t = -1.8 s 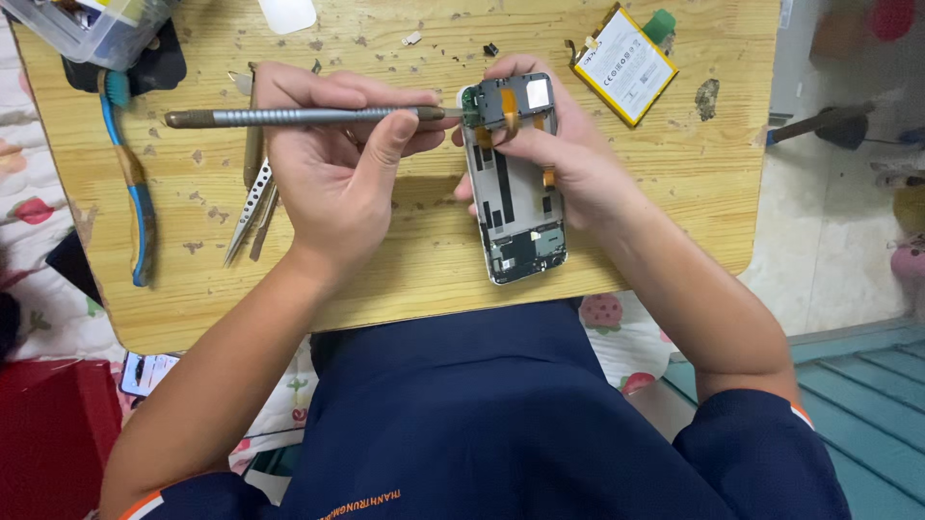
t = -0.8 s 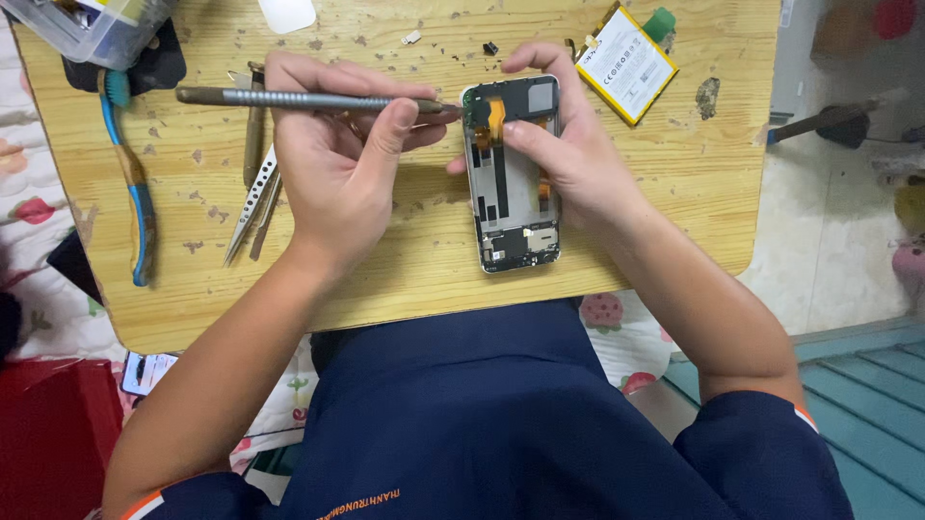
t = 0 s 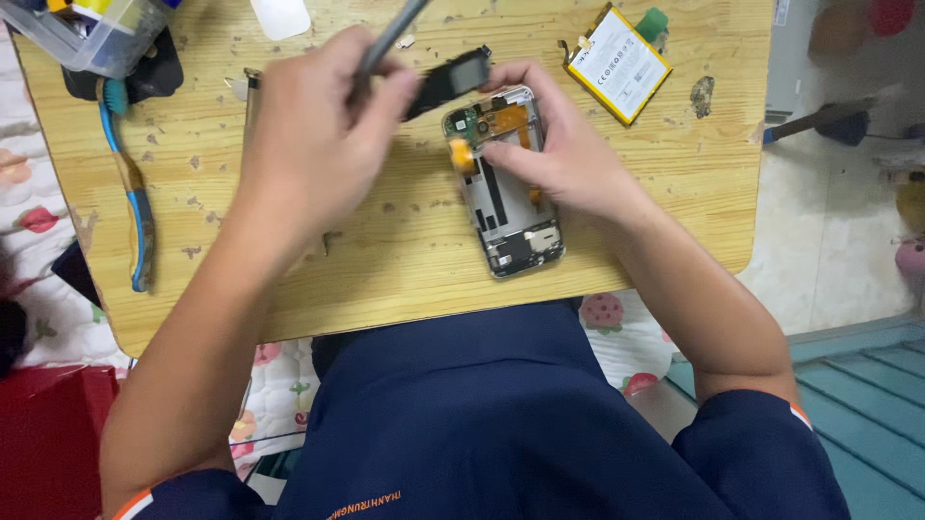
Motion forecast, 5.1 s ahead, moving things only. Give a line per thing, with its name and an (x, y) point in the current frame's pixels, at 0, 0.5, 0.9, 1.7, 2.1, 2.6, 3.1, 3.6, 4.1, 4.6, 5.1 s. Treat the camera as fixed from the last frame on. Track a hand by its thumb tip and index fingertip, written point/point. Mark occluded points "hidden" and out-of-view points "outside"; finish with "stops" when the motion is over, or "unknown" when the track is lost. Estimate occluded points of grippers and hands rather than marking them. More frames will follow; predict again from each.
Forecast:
opened smartphone chassis: (504, 182) (530, 169) (535, 169) (536, 160) stops
grey precision screwdriver: (379, 51) (358, 129) (328, 66) (235, 64) (232, 92) stops
black speaker module: (449, 81) (405, 168) stops
left hand: (408, 77)/(408, 90) (378, 158)/(349, 161) (334, 74)/(337, 112) (207, 108)/(218, 70) (448, 158)/(482, 131) (434, 150)/(482, 131) (416, 152)/(425, 182) (445, 190)/(455, 199) (482, 178)/(459, 169) (460, 147)/(451, 167) (471, 147)/(454, 170)
right hand: (489, 148)/(487, 89) (493, 157)/(476, 80) (503, 170)/(459, 110) (510, 220)/(508, 205) (505, 197)/(522, 184) (497, 192)/(530, 177) (500, 186)/(493, 171) (498, 190)/(494, 173) (495, 189)/(496, 170) (496, 192)/(499, 165) (495, 194)/(511, 164)

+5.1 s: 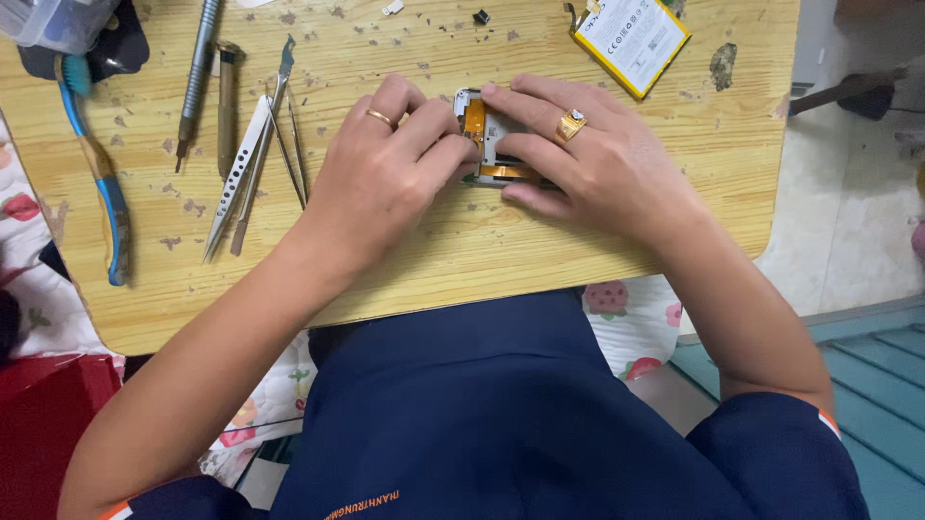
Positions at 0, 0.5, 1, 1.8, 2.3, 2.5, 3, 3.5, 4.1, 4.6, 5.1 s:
perforated metal tweezers: (236, 173) (236, 173) (236, 173) (236, 173) (236, 173) (236, 173) (241, 173) (196, 132) (225, 100) (391, 110) (390, 115)
left hand: (468, 128)/(449, 153) (459, 126)/(444, 146) (452, 125)/(440, 137) (412, 147)/(456, 150) (424, 152)/(451, 165) (435, 168)/(453, 164) (233, 204)/(200, 212) (175, 184)/(152, 177) (320, 121)/(327, 113) (432, 136)/(433, 112) (437, 141)/(419, 114)
right hand: (495, 178)/(512, 146) (494, 176)/(485, 152) stops

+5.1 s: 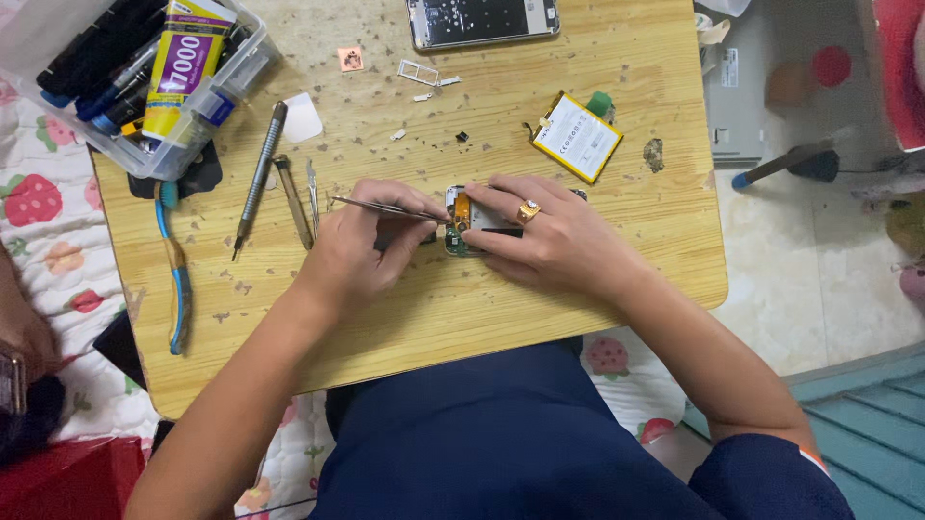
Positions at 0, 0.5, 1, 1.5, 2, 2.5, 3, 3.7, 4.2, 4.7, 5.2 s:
perforated metal tweezers: (392, 209) (404, 216) (420, 225) (419, 224) (424, 229) (421, 228) (423, 232) (404, 217) (411, 220) (418, 236) (401, 225)
left hand: (428, 226)/(413, 207) (432, 233)/(425, 213) (441, 241)/(439, 221) (440, 242)/(442, 225) (441, 241)/(441, 225) (441, 243)/(439, 226) (441, 240)/(441, 224) (433, 234)/(430, 216) (440, 235)/(434, 217) (437, 242)/(439, 233) (433, 234)/(423, 218)

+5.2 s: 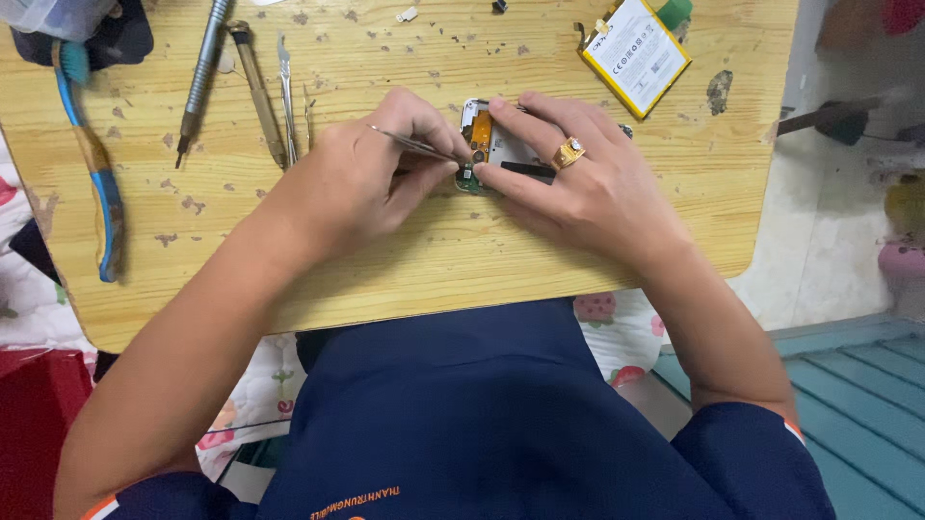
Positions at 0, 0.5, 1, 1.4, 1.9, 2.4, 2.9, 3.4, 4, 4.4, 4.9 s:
perforated metal tweezers: (418, 147) (431, 164) (429, 228) (426, 221) (414, 186) (412, 183) (409, 177) stops
left hand: (449, 162)/(442, 139) (454, 173)/(454, 159) (442, 208)/(445, 195) (425, 191)/(441, 196) (441, 180)/(439, 177) (441, 178)/(434, 175) (439, 180)/(427, 168) (441, 175)/(429, 168) stops

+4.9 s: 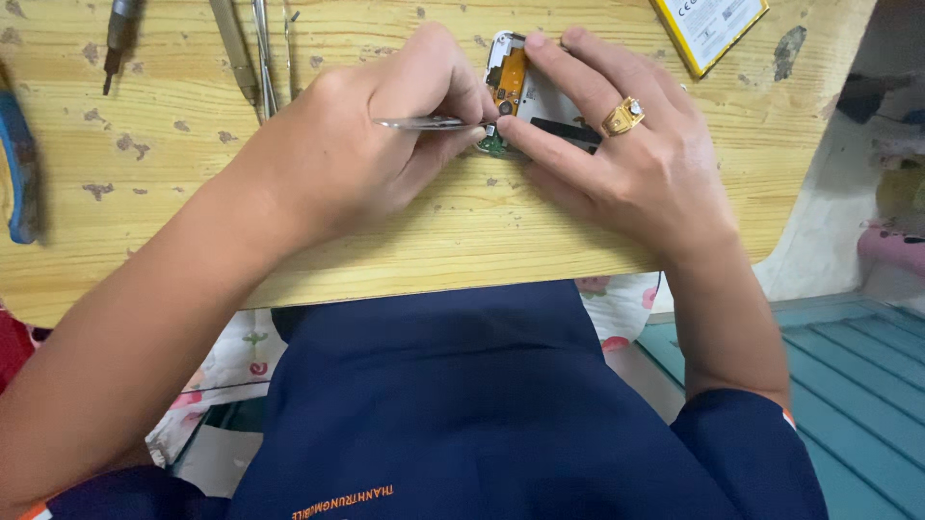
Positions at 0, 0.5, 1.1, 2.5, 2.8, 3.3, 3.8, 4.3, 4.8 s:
opened smartphone chassis: (582, 105) (584, 103) (588, 105) (600, 117) stops
perforated metal tweezers: (434, 124) (433, 120) (433, 117) (435, 83) (434, 77) (442, 86) (444, 94) stops
left hand: (466, 124)/(451, 114) (464, 124)/(456, 107) (473, 127)/(457, 113) (475, 116)/(475, 86) (471, 114)/(479, 85) (479, 117)/(488, 88) stops
right hand: (524, 129)/(500, 118) (522, 129)/(500, 121) (525, 128)/(513, 114) stops

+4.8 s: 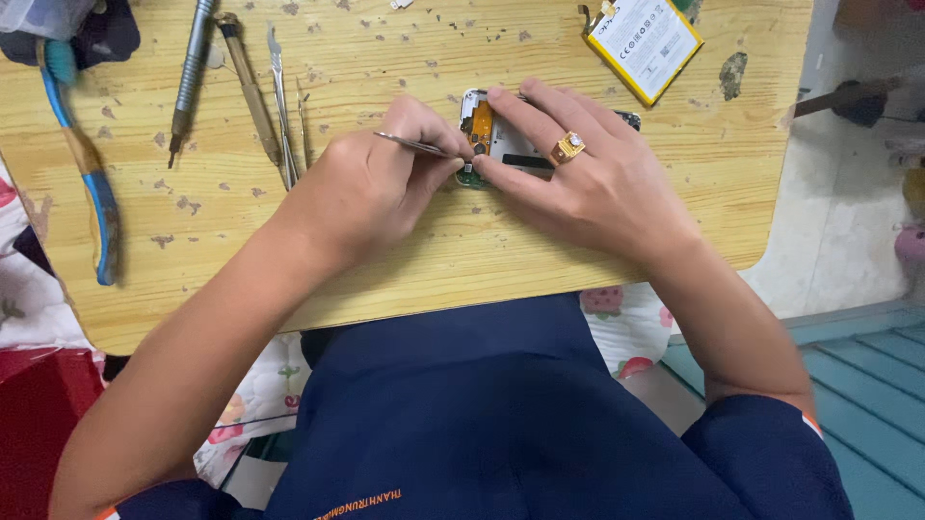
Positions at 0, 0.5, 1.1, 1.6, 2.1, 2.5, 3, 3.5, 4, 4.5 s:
perforated metal tweezers: (421, 146) (426, 145) (415, 141) (422, 156) (420, 150) (423, 151) (423, 147) (414, 144) (418, 154) (438, 219)
left hand: (452, 154)/(452, 139) (452, 157)/(449, 136) (457, 165)/(452, 137) (457, 163)/(452, 145) (453, 158)/(450, 137) (453, 160)/(446, 138) (456, 156)/(450, 137) (456, 157)/(450, 139) (460, 162)/(452, 143) (457, 162)/(475, 175)
right hand: (493, 160)/(480, 156) (500, 170)/(489, 153) (505, 162)/(498, 159) (496, 171)/(494, 155) (493, 179)/(491, 152) (491, 176)/(493, 155) (495, 153)/(486, 161) (495, 179)/(502, 147) (496, 182)/(500, 145) (506, 183)/(509, 152)

